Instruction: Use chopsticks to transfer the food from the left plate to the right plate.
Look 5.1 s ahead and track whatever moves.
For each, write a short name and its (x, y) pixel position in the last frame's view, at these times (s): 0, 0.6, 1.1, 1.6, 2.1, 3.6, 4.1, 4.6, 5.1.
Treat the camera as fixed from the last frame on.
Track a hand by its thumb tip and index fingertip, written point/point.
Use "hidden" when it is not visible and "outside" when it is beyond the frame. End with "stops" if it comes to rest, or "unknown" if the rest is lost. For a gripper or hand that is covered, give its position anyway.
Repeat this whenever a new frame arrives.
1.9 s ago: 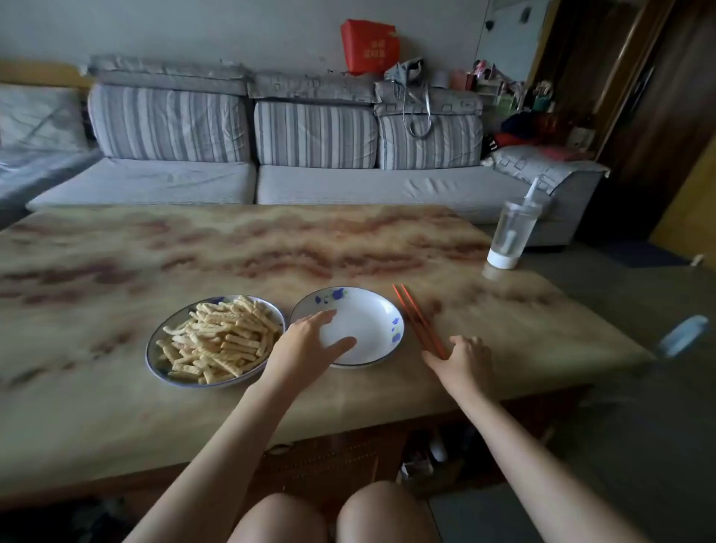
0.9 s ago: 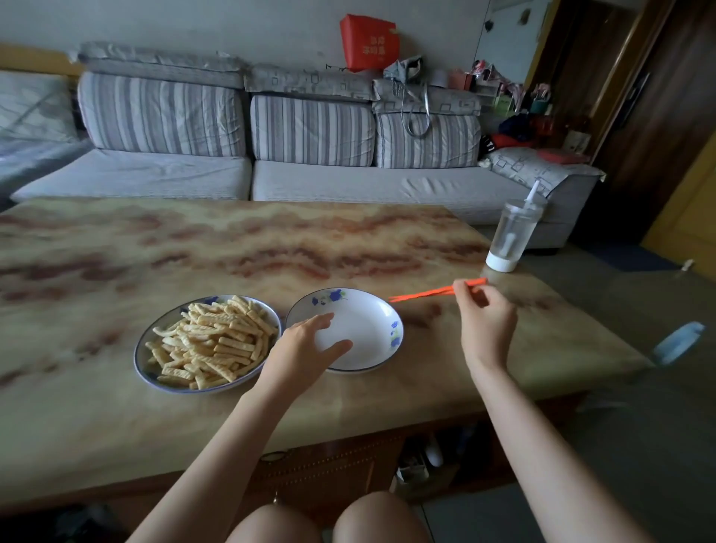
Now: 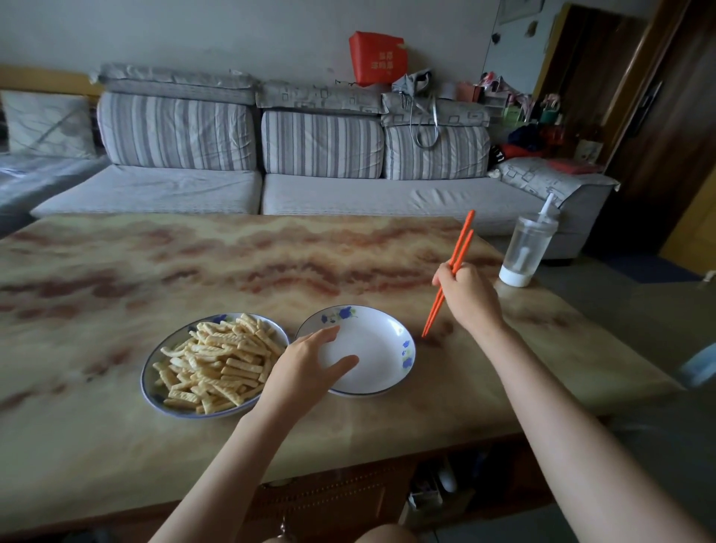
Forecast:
pair of orange chopsticks: (449, 273) (457, 286) (459, 289) (466, 283) (416, 278) (342, 314) (376, 311) (417, 312) (353, 314)
pale yellow snack stick: hidden hidden hidden hidden hidden hidden (274, 331) (330, 338) (330, 338)
left hand: (354, 354)/(337, 320) (354, 356)/(337, 323) (354, 355)/(337, 322) (352, 354)/(336, 320) (247, 329)/(242, 305) (149, 370)/(151, 352) stops
right hand: (443, 267)/(433, 286) (452, 269)/(445, 300) (452, 277)/(443, 302) (461, 265)/(453, 291) (415, 260)/(404, 278) (347, 283)/(321, 318) (389, 285)/(362, 311) (425, 292)/(399, 313) (360, 286)/(334, 317)

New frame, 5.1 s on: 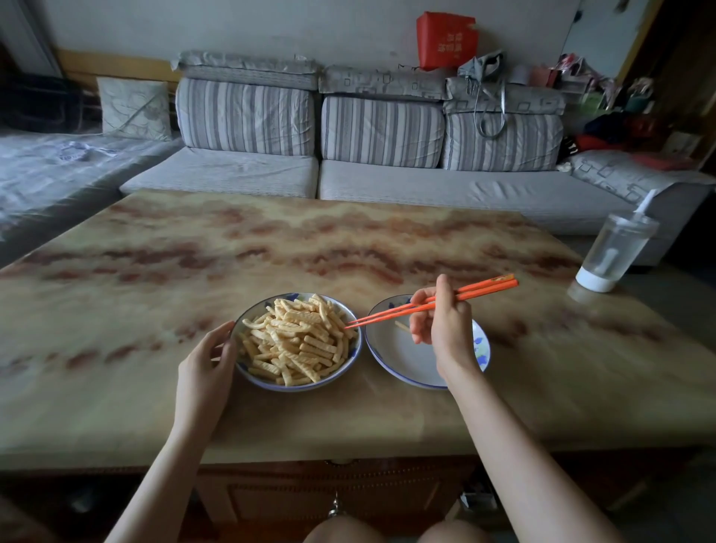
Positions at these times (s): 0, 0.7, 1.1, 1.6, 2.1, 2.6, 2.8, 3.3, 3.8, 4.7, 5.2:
pair of orange chopsticks: (432, 303) (496, 307) (504, 312) (444, 301) (411, 297) (493, 299) (506, 308) (459, 299) (423, 305) (501, 319) (438, 301)
pale yellow snack stick: hidden (399, 310) (408, 322) stops
pale yellow snack stick: hidden hidden hidden hidden (324, 314) (396, 305) (412, 315) (415, 322) stops
pale yellow snack stick: hidden hidden hidden hidden hidden hidden hidden hidden (334, 329) (406, 332) (406, 333)
right hand: (442, 276)/(413, 305) (511, 286)/(483, 305) (513, 293)/(485, 310) (455, 274)/(429, 299) (419, 270)/(395, 298) (505, 280)/(479, 297) (516, 291)/(492, 310) (469, 275)/(443, 299) (427, 279)/(403, 311) (509, 297)/(482, 319) (446, 273)/(421, 306)

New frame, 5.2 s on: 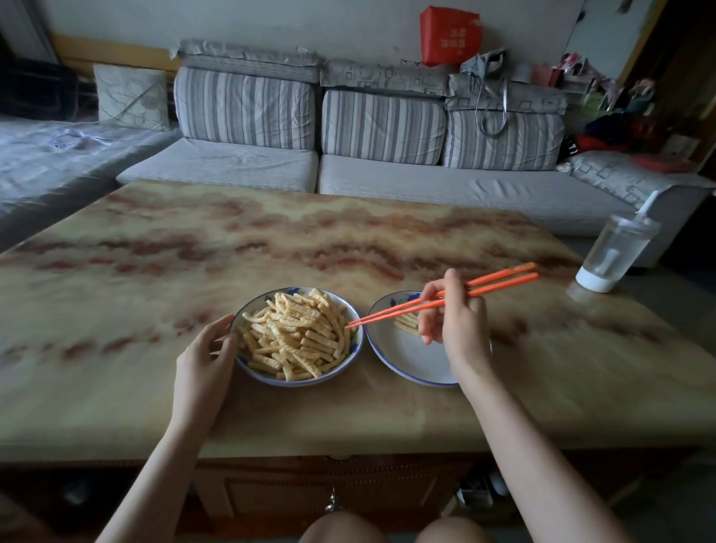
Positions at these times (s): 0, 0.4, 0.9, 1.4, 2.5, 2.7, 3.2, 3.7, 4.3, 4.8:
pair of orange chopsticks: (442, 298) (430, 310) (428, 309) (521, 298) (428, 318) (459, 309) (525, 321) (462, 305) (408, 306) (500, 307)
pale yellow snack stick: hidden hidden (342, 338) (432, 317) hidden hidden (444, 328) stops
pale yellow snack stick: hidden hidden hidden hidden (345, 334) (363, 318) (438, 336) hidden hidden (439, 337)
pale yellow snack stick: hidden hidden hidden hidden hidden hidden hidden hidden (320, 323) (390, 314)
right hand: (450, 270)/(424, 303) (437, 282)/(414, 315) (432, 283)/(406, 317) (524, 279)/(496, 306) (430, 294)/(403, 325) (466, 284)/(437, 313) (527, 298)/(498, 327) (467, 280)/(439, 308) (410, 279)/(386, 313) (506, 283)/(477, 311)

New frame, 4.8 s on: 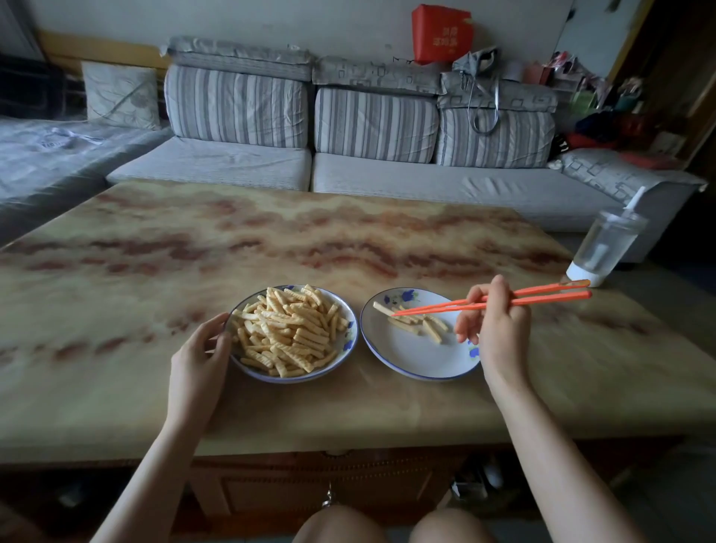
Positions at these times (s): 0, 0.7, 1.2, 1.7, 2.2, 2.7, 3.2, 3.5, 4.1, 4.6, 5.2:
pair of orange chopsticks: (492, 301) (415, 298) (421, 299) (504, 315) (471, 306) (402, 310) (501, 313) (515, 330) (440, 312) (422, 319) (516, 335)
pale yellow snack stick: (384, 310) hidden hidden (389, 334) stops
pale yellow snack stick: hidden hidden (329, 313) (400, 323) (400, 335) stops
pale yellow snack stick: hidden hidden hidden hidden hidden (310, 324) (388, 312) (406, 329) stops
pale yellow snack stick: hidden hidden hidden hidden hidden hidden hidden hidden hidden (324, 331) (415, 343)
right hand: (497, 278)/(470, 305) (422, 269)/(396, 303) (427, 272)/(402, 304) (511, 291)/(483, 318) (478, 282)/(450, 307) (409, 282)/(383, 315) (508, 286)/(479, 313) (520, 303)/(489, 330) (446, 283)/(417, 314) (427, 292)/(400, 324) (521, 309)/(491, 337)

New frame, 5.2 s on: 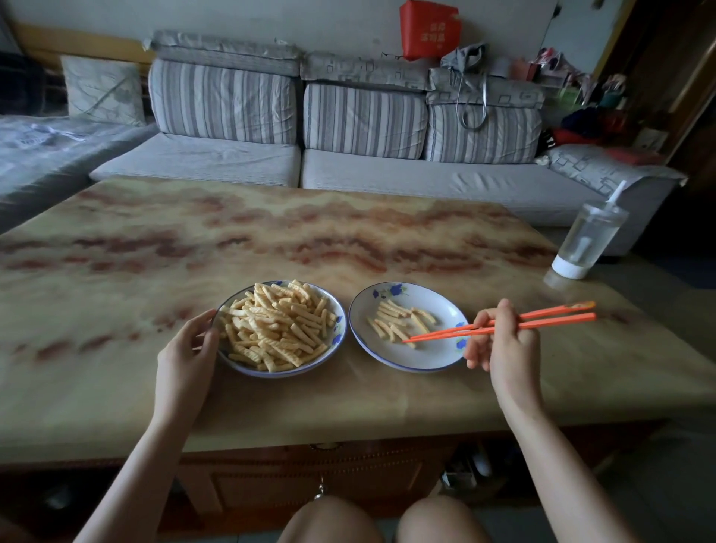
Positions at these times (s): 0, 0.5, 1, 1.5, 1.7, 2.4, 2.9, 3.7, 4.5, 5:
pair of orange chopsticks: (500, 326) (451, 310) (393, 315) (479, 314) (466, 322) (368, 297) (449, 296) (514, 323) (395, 301) (512, 299)
pale yellow snack stick: hidden hidden (303, 331) (381, 330) (380, 341) stops
pale yellow snack stick: hidden hidden hidden hidden hidden hidden (336, 300) (412, 322) stops
pale yellow snack stick: hidden hidden hidden hidden hidden hidden hidden hidden (306, 317) (411, 301)
right hand: (505, 300)/(476, 328) (457, 283)/(431, 312) (399, 287)/(373, 320) (485, 289)/(460, 316) (471, 297)/(445, 323) (374, 269)/(348, 301) (456, 270)/(428, 297) (521, 301)/(489, 322) (403, 275)/(377, 304) (517, 276)/(488, 300)

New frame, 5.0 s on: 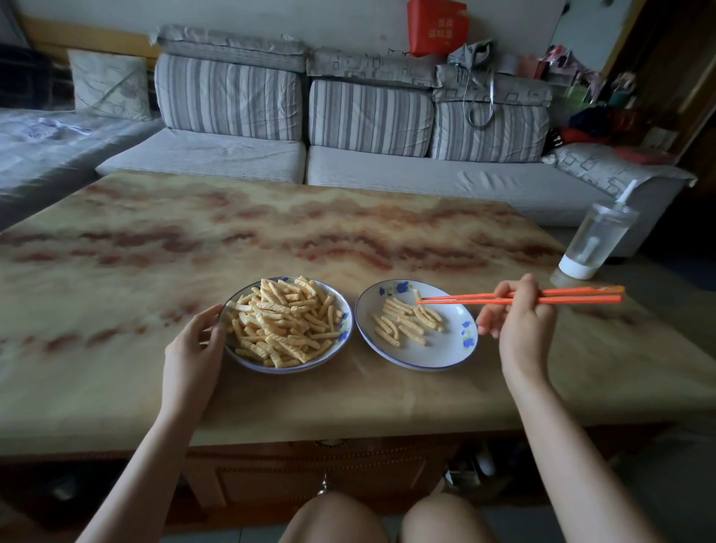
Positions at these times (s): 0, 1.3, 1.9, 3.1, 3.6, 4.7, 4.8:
pair of orange chopsticks: (521, 298) (389, 286) (481, 288) (405, 297) (416, 301) (420, 298) (398, 297)
pale yellow snack stick: (418, 299) (435, 313) (435, 313) hidden hidden hidden hidden
pale yellow snack stick: hidden (322, 308) (380, 290) hidden hidden hidden hidden
right hand: (527, 275)/(498, 298) (390, 263)/(368, 295) (491, 266)/(461, 288) (411, 270)/(387, 303) (426, 277)/(400, 305) (428, 271)/(401, 301) (407, 270)/(379, 301)

